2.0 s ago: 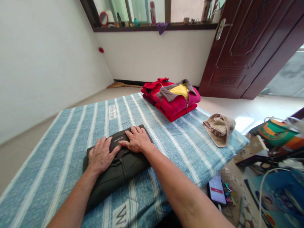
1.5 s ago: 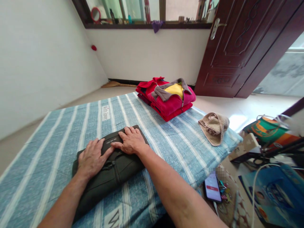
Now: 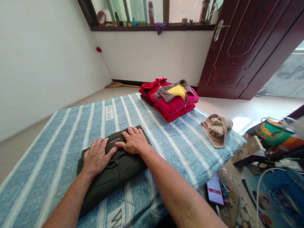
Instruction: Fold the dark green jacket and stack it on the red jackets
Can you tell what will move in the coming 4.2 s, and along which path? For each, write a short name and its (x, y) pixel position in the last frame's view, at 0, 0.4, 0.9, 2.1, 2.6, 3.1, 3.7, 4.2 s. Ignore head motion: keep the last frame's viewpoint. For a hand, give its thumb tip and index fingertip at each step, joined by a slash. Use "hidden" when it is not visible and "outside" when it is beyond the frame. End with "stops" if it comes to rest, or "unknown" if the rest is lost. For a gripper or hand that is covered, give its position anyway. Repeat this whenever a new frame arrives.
dark green zip jacket: (114, 165) (114, 165) (114, 165) (115, 171) (115, 169) (114, 167) (120, 129) (150, 73)
left hand: (115, 147)/(106, 140) (114, 147)/(106, 140) (99, 148)/(96, 142) (82, 174)/(81, 174) (77, 175)/(80, 174) unknown
right hand: (114, 143)/(122, 134) (113, 144)/(122, 134) (113, 145)/(121, 133) (137, 148)/(142, 150) (137, 147)/(144, 147) (136, 143)/(139, 143) (139, 106)/(139, 106) (160, 62)/(162, 65)

